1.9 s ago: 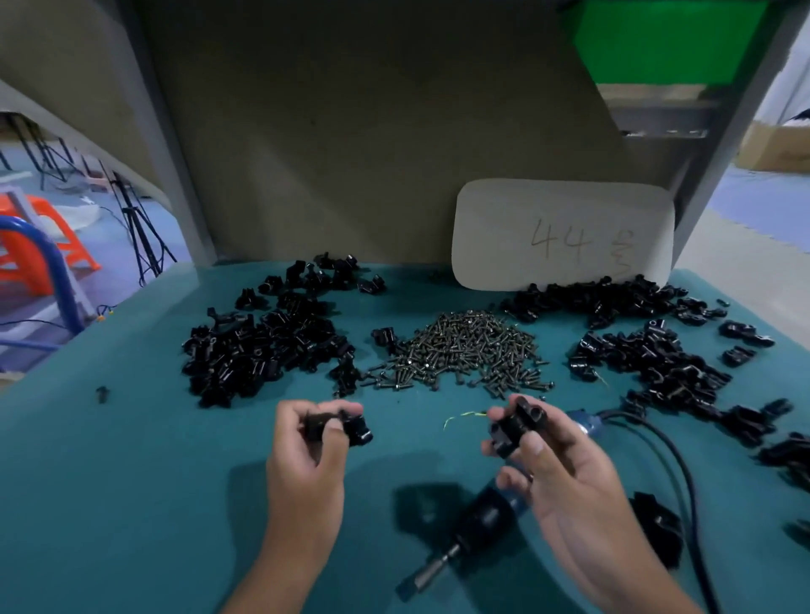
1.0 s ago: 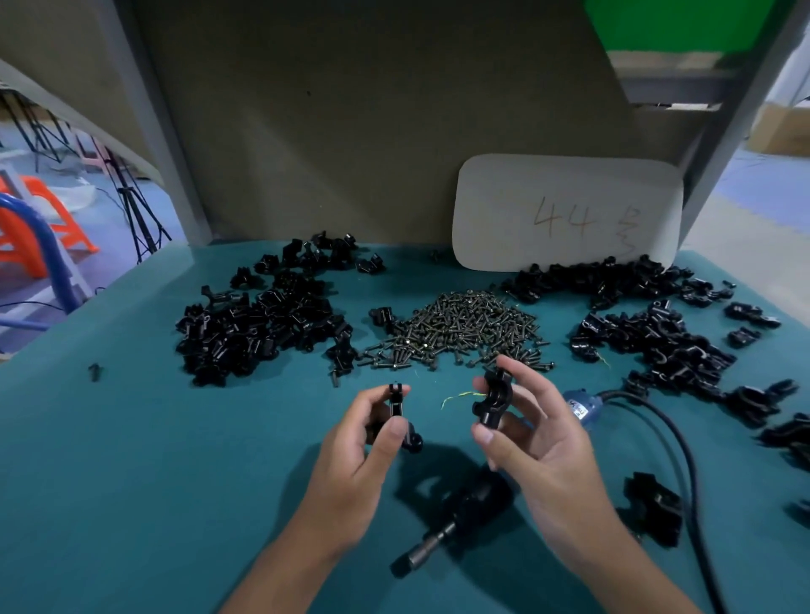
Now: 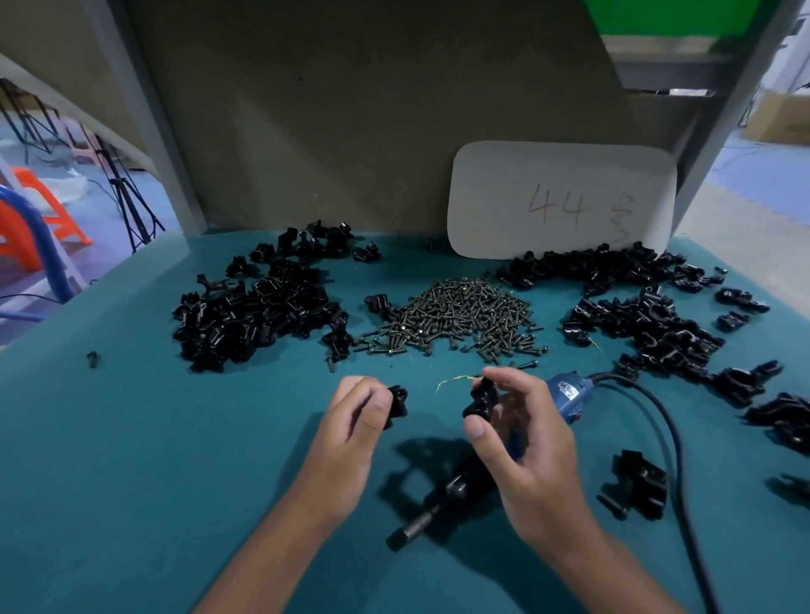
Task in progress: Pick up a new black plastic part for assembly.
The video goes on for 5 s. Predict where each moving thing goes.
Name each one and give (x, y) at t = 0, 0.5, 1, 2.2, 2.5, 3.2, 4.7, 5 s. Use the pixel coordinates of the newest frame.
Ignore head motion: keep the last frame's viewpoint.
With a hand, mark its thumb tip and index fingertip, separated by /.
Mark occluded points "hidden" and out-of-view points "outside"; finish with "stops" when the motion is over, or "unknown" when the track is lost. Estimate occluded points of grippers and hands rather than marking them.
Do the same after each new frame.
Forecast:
black plastic clamp base: (395, 404) (380, 386) (397, 396) (409, 406) (406, 407) (410, 415) stops
black plastic clamp cap: (481, 399) (480, 402) (475, 405) (462, 404) (460, 400) (455, 400) (439, 410) (437, 410)
left hand: (389, 388)/(402, 407) (380, 403)/(395, 395) (406, 403)/(407, 372) (409, 406)/(415, 402) (398, 406)/(413, 394) (426, 414)/(430, 391) (439, 419)/(443, 395) (436, 420)/(440, 399)
right hand: (472, 416)/(483, 373) (468, 419)/(478, 376) (459, 420)/(472, 378) (471, 400)/(453, 379) (489, 391)/(457, 378) (454, 420)/(455, 375) (447, 428)/(457, 415) (444, 430)/(451, 421)

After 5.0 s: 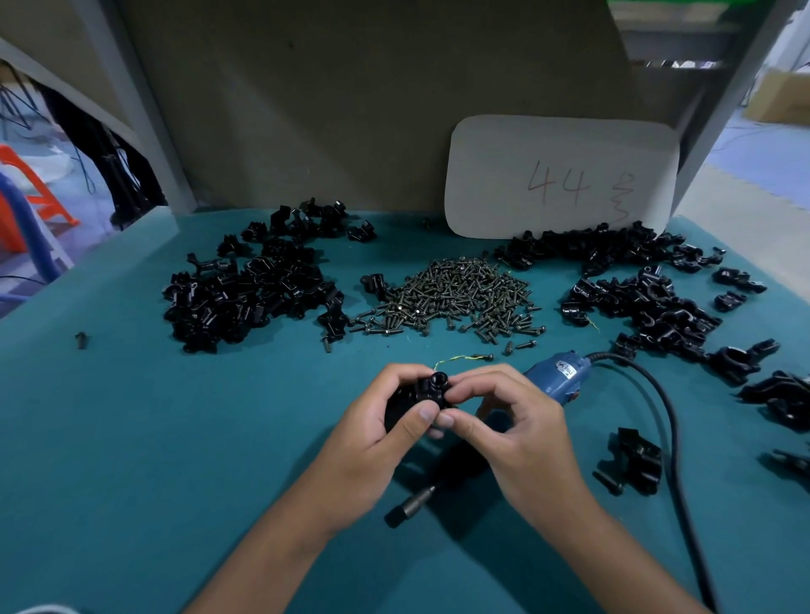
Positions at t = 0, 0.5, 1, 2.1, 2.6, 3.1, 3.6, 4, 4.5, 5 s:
black plastic clamp base: (406, 400) (378, 383) (381, 386) (385, 395) (390, 397) (392, 400) stops
black plastic clamp cap: (435, 389) (400, 368) (405, 372) (408, 383) (412, 385) (416, 387) stops
small metal screw: (483, 358) (489, 354) (416, 364) (421, 382) (424, 386) hidden hidden hidden (425, 393) hidden
left hand: (434, 399)/(438, 378) (390, 371)/(400, 363) (398, 369)/(404, 363) (426, 406)/(410, 372) (431, 407)/(415, 381) (435, 411)/(422, 384) (435, 408)/(429, 383) (429, 402)/(425, 386) (428, 398)/(422, 386) (440, 414)/(424, 384)
right hand: (442, 409)/(449, 399) (489, 358)/(486, 347) (429, 365)/(423, 368) (425, 382)/(429, 385) (428, 385)/(431, 387) (433, 372)/(444, 404) (433, 381)/(453, 417) (432, 385)/(452, 419) (436, 394)/(446, 407) (433, 398)/(448, 410)

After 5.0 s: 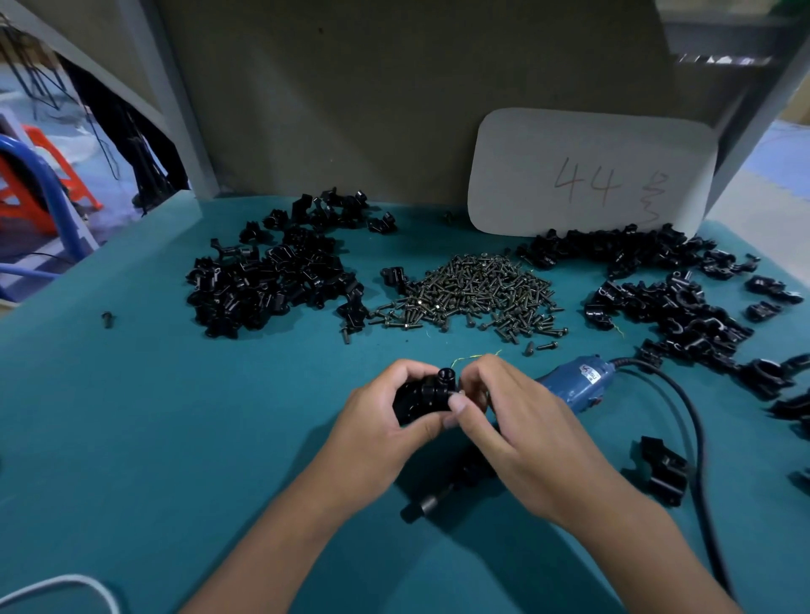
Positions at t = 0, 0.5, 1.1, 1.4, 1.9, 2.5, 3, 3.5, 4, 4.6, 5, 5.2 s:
black plastic clamp base: (415, 399) (417, 400) (418, 400) (415, 398) (402, 389) (387, 370) (389, 369) (395, 376) (402, 378) (410, 389) stops
black plastic clamp cap: (440, 389) (442, 387) (444, 389) (440, 384) (428, 372) (412, 354) (414, 356) (423, 360) (430, 366) (441, 378) stops
small metal screw: hidden hidden hidden (454, 384) (435, 372) (395, 342) (399, 343) (409, 346) (416, 351) (429, 361) stops
small metal screw: hidden hidden hidden hidden hidden hidden (525, 330) (449, 366) (452, 377) (455, 384) stops
left hand: (462, 412)/(446, 381) (463, 414)/(447, 382) (463, 414)/(447, 383) (460, 405)/(443, 376) (442, 392)/(429, 370) (416, 374)/(420, 354) (417, 378)/(421, 359) (423, 388)/(428, 359) (430, 391)/(437, 365) (444, 402)/(449, 380) (438, 397)/(446, 376) (437, 395)/(447, 376)
right hand: (457, 397)/(471, 409) (457, 387)/(470, 409) (459, 377)/(485, 416) (458, 393)/(468, 409) (483, 327)/(492, 358) (509, 347)/(520, 332) (532, 330)/(532, 330) (459, 366)/(451, 363) (464, 373)/(453, 364) (451, 374)/(483, 408) (461, 391)/(459, 393) (461, 385)/(462, 400)

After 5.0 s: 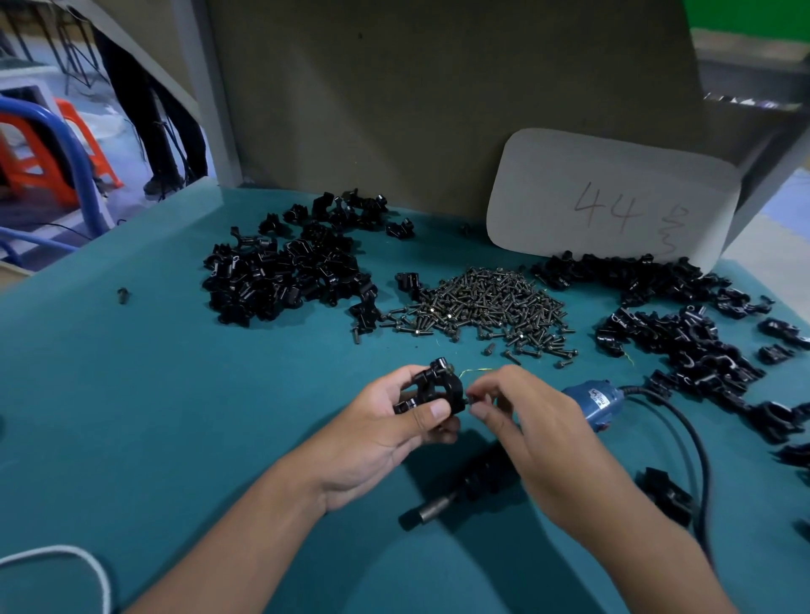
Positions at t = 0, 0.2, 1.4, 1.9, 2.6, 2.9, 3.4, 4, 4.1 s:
small metal screw: (438, 366) (438, 365) (444, 371) (434, 366) (438, 365) (439, 366) (448, 374) (460, 378) (459, 378)
left hand: (449, 405)/(456, 385) (447, 404)/(457, 385) (454, 411)/(458, 395) (439, 410)/(452, 388) (439, 420)/(447, 387) (444, 421)/(449, 392) (450, 426)/(455, 395) (464, 424)/(466, 387) (465, 424)/(464, 388)
right hand: (473, 403)/(470, 404) (474, 396)/(472, 411) (472, 393)/(486, 428) (463, 405)/(460, 393) (466, 404)/(465, 399) (465, 402)/(467, 405) (467, 390)/(487, 430) (479, 382)/(497, 447) (476, 385)/(496, 448)

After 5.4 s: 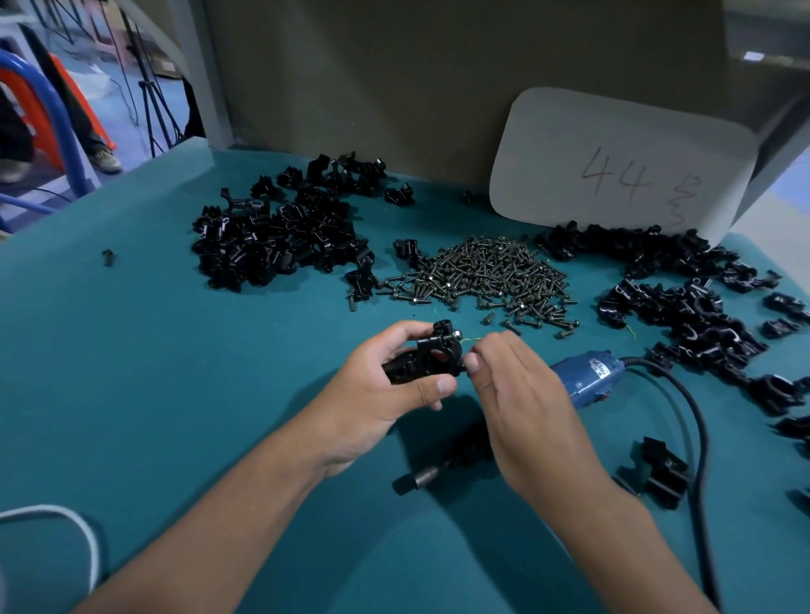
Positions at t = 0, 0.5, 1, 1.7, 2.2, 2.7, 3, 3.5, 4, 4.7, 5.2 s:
black plastic clamp base: (414, 362) (410, 361) (396, 361) (411, 364) (410, 364) (409, 365) (410, 367) (415, 362) (424, 369) (403, 371) (407, 361)
black plastic clamp cap: (448, 348) (443, 348) (443, 348) (452, 351) (454, 349) (451, 350) (454, 352) (452, 349) (449, 359) (426, 366) (439, 361)
small metal screw: (452, 335) (449, 340) (451, 343) (454, 341) (453, 336) (450, 337) (454, 337) (452, 337) (458, 355) hidden hidden
left hand: (457, 385)/(449, 343) (455, 384)/(443, 340) (447, 382)/(443, 342) (454, 386)/(455, 348) (450, 387)/(456, 348) (452, 384)/(455, 348) (452, 389)/(461, 354) (452, 385)/(457, 351) (453, 389)/(448, 351) (434, 391)/(420, 356) (447, 394)/(437, 352)
right hand: (473, 352)/(484, 384) (463, 374)/(469, 365) (459, 377)/(462, 370) (471, 360)/(472, 377) (475, 363)/(477, 383) (470, 368)/(473, 372) (469, 357)/(477, 378) (470, 352)/(486, 386) (481, 338)/(473, 351) (544, 320)/(526, 368) (445, 384)/(488, 374)

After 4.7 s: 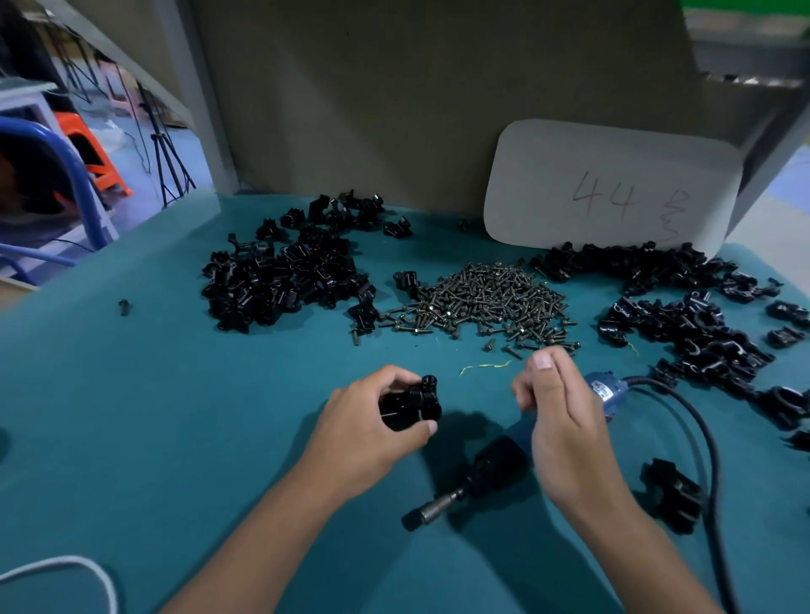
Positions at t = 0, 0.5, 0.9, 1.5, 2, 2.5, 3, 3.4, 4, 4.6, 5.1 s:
black plastic clamp base: (402, 408) (406, 401) (263, 416) stops
black plastic clamp cap: (429, 398) (440, 393) (475, 365) (488, 357) (484, 358) (485, 358) (484, 362) (470, 368) (464, 372) (444, 386) (443, 387)
black plastic clamp base: hidden hidden hidden (236, 300) (414, 382) (404, 403) (378, 378) (431, 384) (418, 384) (415, 391) (411, 399)
left hand: (438, 422)/(422, 388) (450, 424)/(438, 383) (344, 355)/(354, 362) (235, 296)/(236, 290) (425, 389)/(410, 354) (404, 418)/(418, 382) (395, 393)/(392, 358) (418, 383)/(428, 355) (426, 402)/(426, 365) (422, 394)/(441, 366) (437, 407)/(442, 372)
right hand: (538, 348)/(525, 395) (446, 416)/(487, 404) (482, 390)/(524, 394) (487, 378)/(533, 389) (487, 383)/(535, 394) (480, 380)/(532, 393) (489, 372)/(535, 394) (480, 378)/(529, 395) (467, 383)/(521, 396) (451, 404)/(510, 406) (444, 408)/(504, 408)

